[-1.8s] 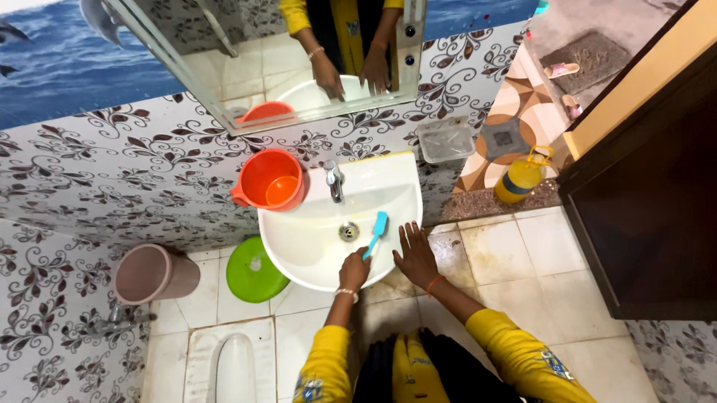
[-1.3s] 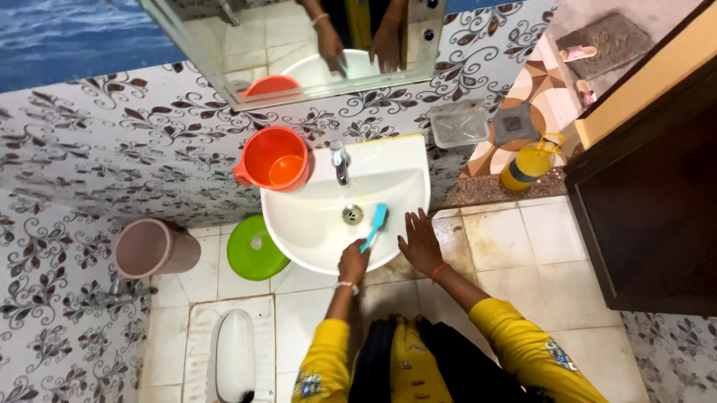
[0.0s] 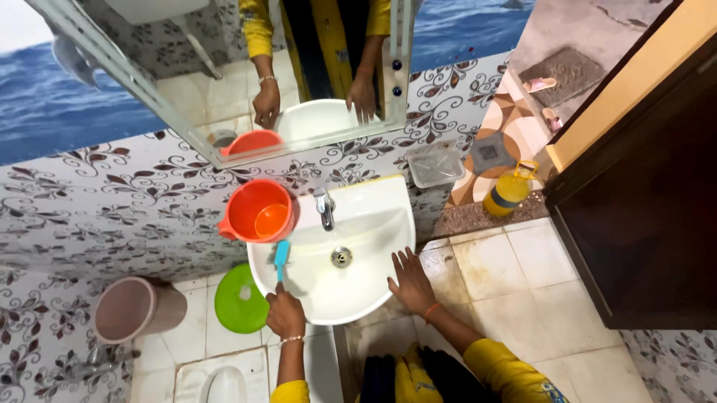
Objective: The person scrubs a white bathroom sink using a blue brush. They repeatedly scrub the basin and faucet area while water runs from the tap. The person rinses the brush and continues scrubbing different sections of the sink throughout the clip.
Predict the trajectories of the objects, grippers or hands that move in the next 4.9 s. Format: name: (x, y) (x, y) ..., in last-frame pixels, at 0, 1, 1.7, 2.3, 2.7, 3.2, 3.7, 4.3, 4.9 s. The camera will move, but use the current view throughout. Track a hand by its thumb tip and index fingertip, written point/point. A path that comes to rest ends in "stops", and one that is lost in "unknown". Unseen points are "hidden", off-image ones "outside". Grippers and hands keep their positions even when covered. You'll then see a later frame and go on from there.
blue scrub brush: (280, 262) (377, 269) (381, 272) (380, 275) (323, 287) (316, 287) (376, 280) (390, 250) (339, 252)
left hand: (286, 293)/(282, 285) (372, 293)/(366, 284) (372, 299)/(368, 291) (371, 303)/(365, 294) (316, 311)/(314, 304) (310, 307)/(309, 307) (364, 304)/(362, 299) (384, 278)/(380, 271) (339, 271)/(340, 275)

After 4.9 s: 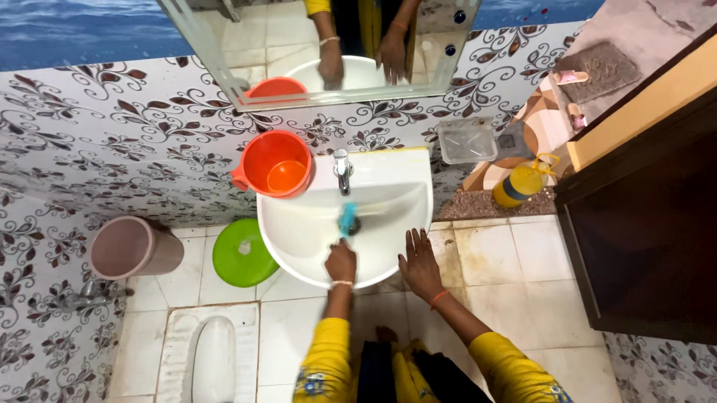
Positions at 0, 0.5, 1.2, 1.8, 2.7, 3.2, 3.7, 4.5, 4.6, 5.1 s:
blue scrub brush: (346, 221) (321, 225) (358, 216) (398, 187) (401, 175) (421, 167) (364, 168) (379, 174) (413, 179) (354, 201)
left hand: (344, 240)/(344, 244) (320, 243)/(315, 249) (351, 243)/(347, 231) (399, 222)/(392, 209) (396, 203)/(394, 197) (413, 194)/(410, 187) (358, 196)/(356, 188) (378, 201)/(374, 194) (407, 208)/(403, 200) (358, 237)/(351, 224)

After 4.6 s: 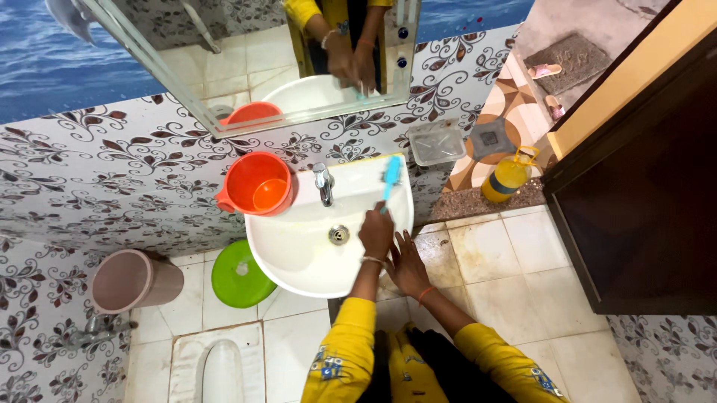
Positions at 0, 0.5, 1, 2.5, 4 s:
blue scrub brush: (390, 181) (336, 210) (355, 237) (356, 251) (364, 253)
left hand: (388, 211)/(383, 203) (343, 244)/(336, 232) (352, 262)/(347, 256) (349, 276)/(347, 272) (360, 278)/(358, 273)

